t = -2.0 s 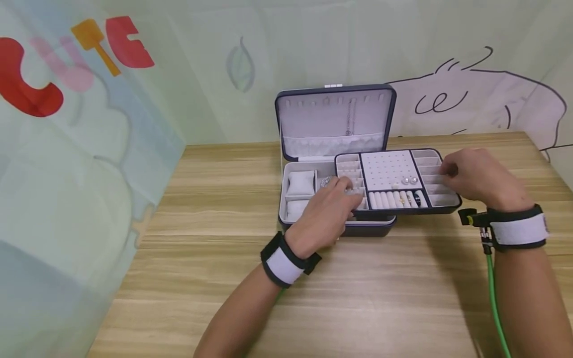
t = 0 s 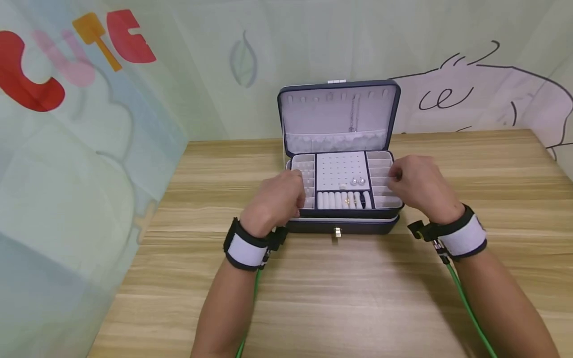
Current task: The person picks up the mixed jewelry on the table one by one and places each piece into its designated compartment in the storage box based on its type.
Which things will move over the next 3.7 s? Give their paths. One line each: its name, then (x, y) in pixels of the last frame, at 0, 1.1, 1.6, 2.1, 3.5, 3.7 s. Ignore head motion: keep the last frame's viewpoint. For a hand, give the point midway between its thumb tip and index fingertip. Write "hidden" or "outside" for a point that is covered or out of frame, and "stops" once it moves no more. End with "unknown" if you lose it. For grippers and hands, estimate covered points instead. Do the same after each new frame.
left hand: (287, 213) (284, 216) (285, 214) (293, 182) (266, 104) (271, 100)
right hand: (379, 181) (371, 188) (372, 188) (372, 188) (381, 131) (382, 126)

